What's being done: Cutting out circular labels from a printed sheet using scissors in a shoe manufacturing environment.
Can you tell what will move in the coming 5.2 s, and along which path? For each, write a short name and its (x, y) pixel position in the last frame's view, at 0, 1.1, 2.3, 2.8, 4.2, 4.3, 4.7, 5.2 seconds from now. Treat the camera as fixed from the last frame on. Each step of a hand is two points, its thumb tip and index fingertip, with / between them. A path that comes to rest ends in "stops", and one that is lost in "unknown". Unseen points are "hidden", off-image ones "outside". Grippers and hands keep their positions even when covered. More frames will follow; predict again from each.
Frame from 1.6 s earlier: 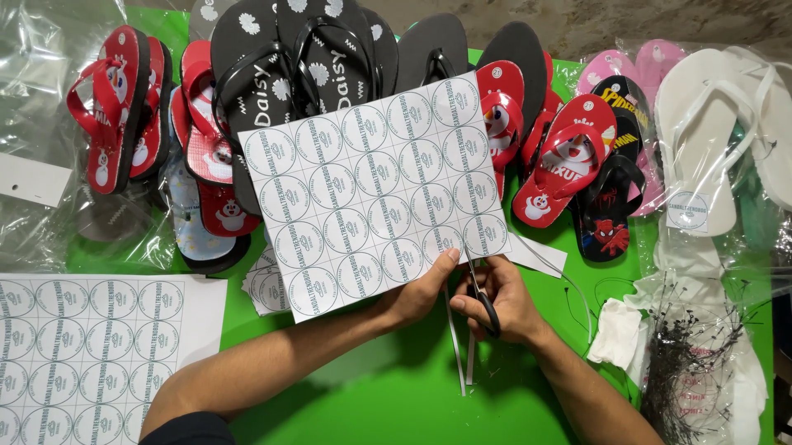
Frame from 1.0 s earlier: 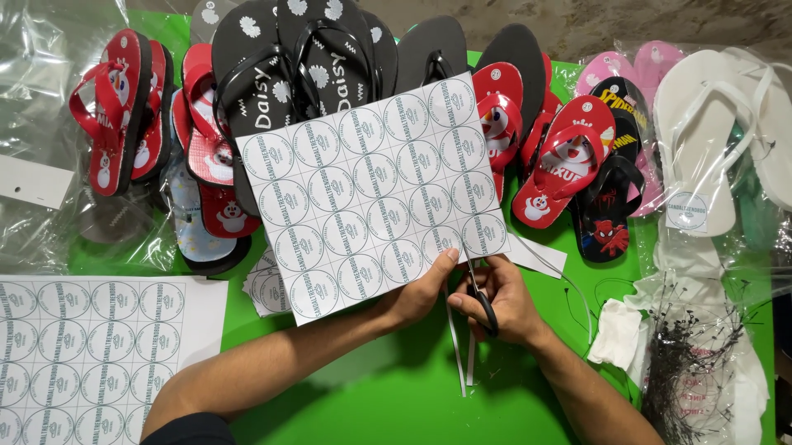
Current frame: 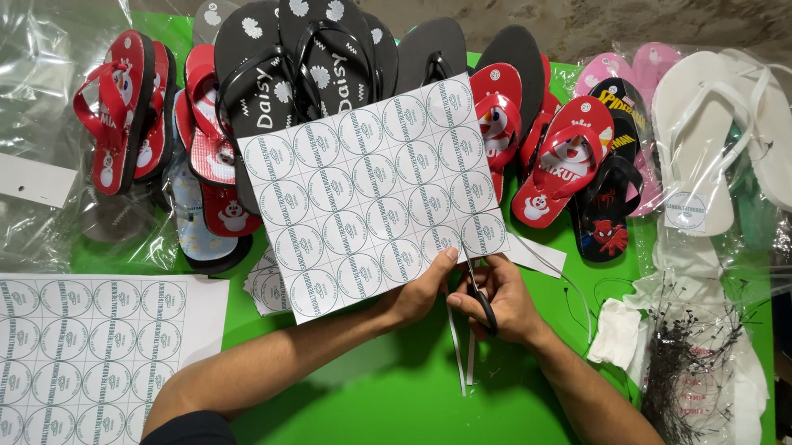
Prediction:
printed label sheet: (371, 198) (381, 197) (383, 193) (385, 198) (384, 198) (384, 197) (389, 199) (391, 200)
left hand: (470, 249)/(465, 273) (477, 243)/(470, 262) (477, 245)/(470, 250) (480, 248)/(472, 246) (480, 249)/(469, 230) stops
right hand: (453, 297)/(455, 262) (455, 294)/(458, 255) (453, 293)/(457, 253) (450, 288)/(457, 289) stops

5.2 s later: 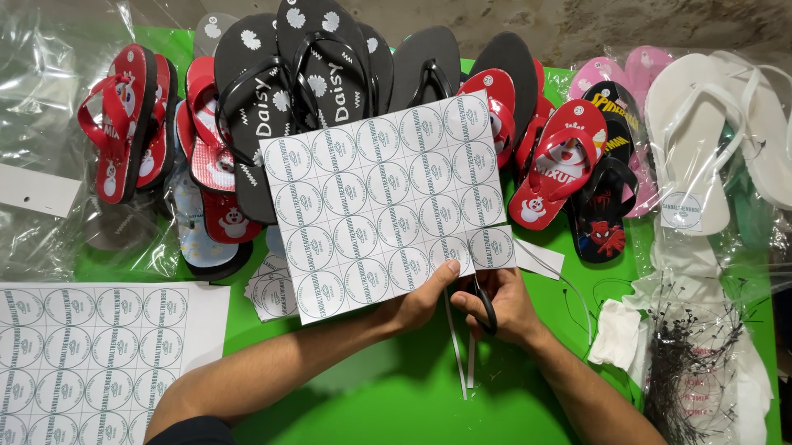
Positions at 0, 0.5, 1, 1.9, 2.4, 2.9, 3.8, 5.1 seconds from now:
left hand: (475, 256)/(460, 233) (476, 256)/(462, 234) (482, 258)/(463, 233) (476, 260)/(467, 244) (477, 259)/(465, 239) (472, 262)/(460, 244) (482, 265)/(472, 251) (478, 259)/(469, 254)

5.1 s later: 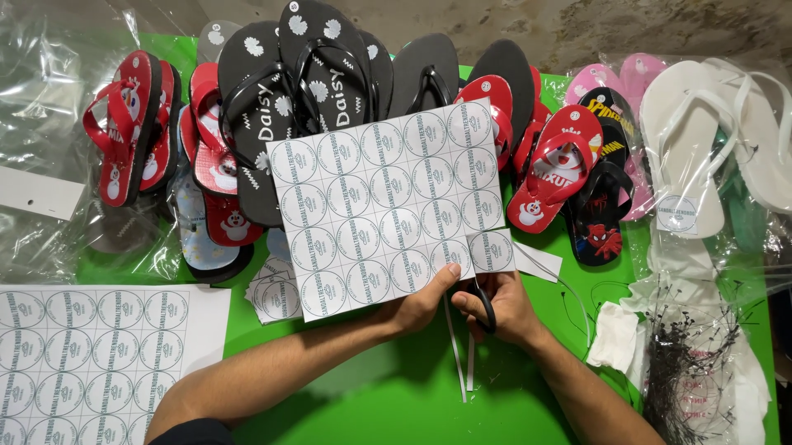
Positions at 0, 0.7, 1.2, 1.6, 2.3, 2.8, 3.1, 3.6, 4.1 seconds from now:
printed label sheet: (392, 206) (398, 207) (399, 208) (398, 207) (398, 208) (382, 206) (367, 208) (364, 208) (411, 200)
black-handled scissors: (480, 293) (482, 294) (482, 292) (482, 292) (480, 292) (476, 292) (482, 300) (501, 319) (543, 254)
small square paper label: hidden hidden hidden hidden hidden (487, 254) (472, 267) (458, 280) hidden
left hand: (478, 260)/(468, 255) (473, 258)/(462, 254) (475, 259)/(466, 252) (472, 258)/(465, 254) (480, 260)/(469, 254) (472, 259)/(454, 239) (451, 257)/(450, 280) (455, 254)/(435, 231) (453, 284)/(442, 271)
right hand: (452, 292)/(459, 293) (456, 298)/(461, 293) (455, 294)/(462, 293) (455, 297)/(463, 296) (457, 298)/(465, 301) (455, 301)/(465, 307) (473, 314)/(459, 307) (505, 349)/(478, 331) (525, 250)/(536, 245)

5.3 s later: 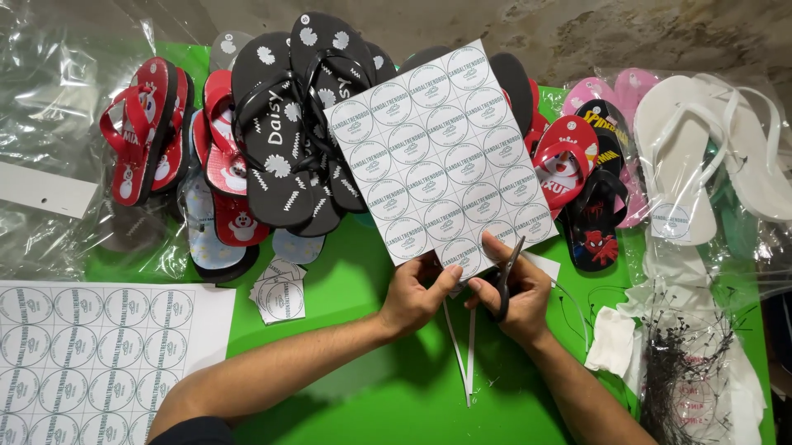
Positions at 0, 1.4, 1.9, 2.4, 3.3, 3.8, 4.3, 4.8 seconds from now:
black-handled scissors: (506, 279) (479, 303) (479, 304) (479, 303) (477, 300) stops
left hand: (463, 268)/(460, 261) (459, 264)/(455, 283) (461, 265)/(456, 285) (462, 265)/(458, 284) (461, 264)/(458, 281) (460, 261)/(455, 284) (458, 261)/(454, 286) (452, 257)/(454, 278)
right hand: (471, 282)/(487, 235) (454, 317)/(460, 307) (454, 318)/(461, 308) (454, 316)/(461, 307) (451, 314)/(461, 306) stops

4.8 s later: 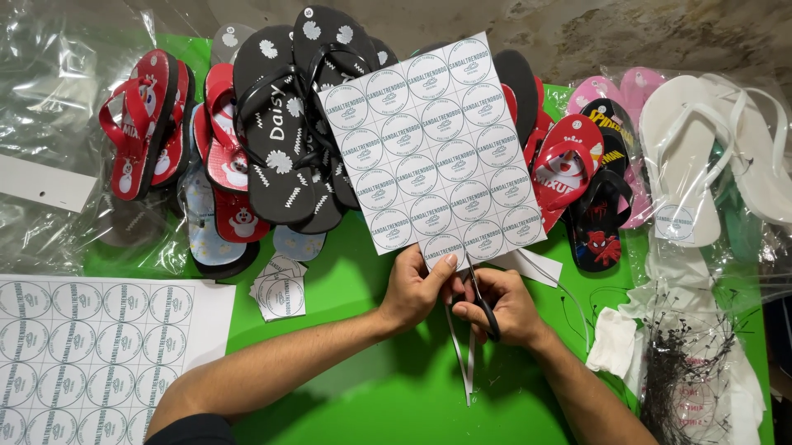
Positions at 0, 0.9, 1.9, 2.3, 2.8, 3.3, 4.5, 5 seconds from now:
left hand: (455, 256)/(456, 277) (459, 255)/(455, 290) stops

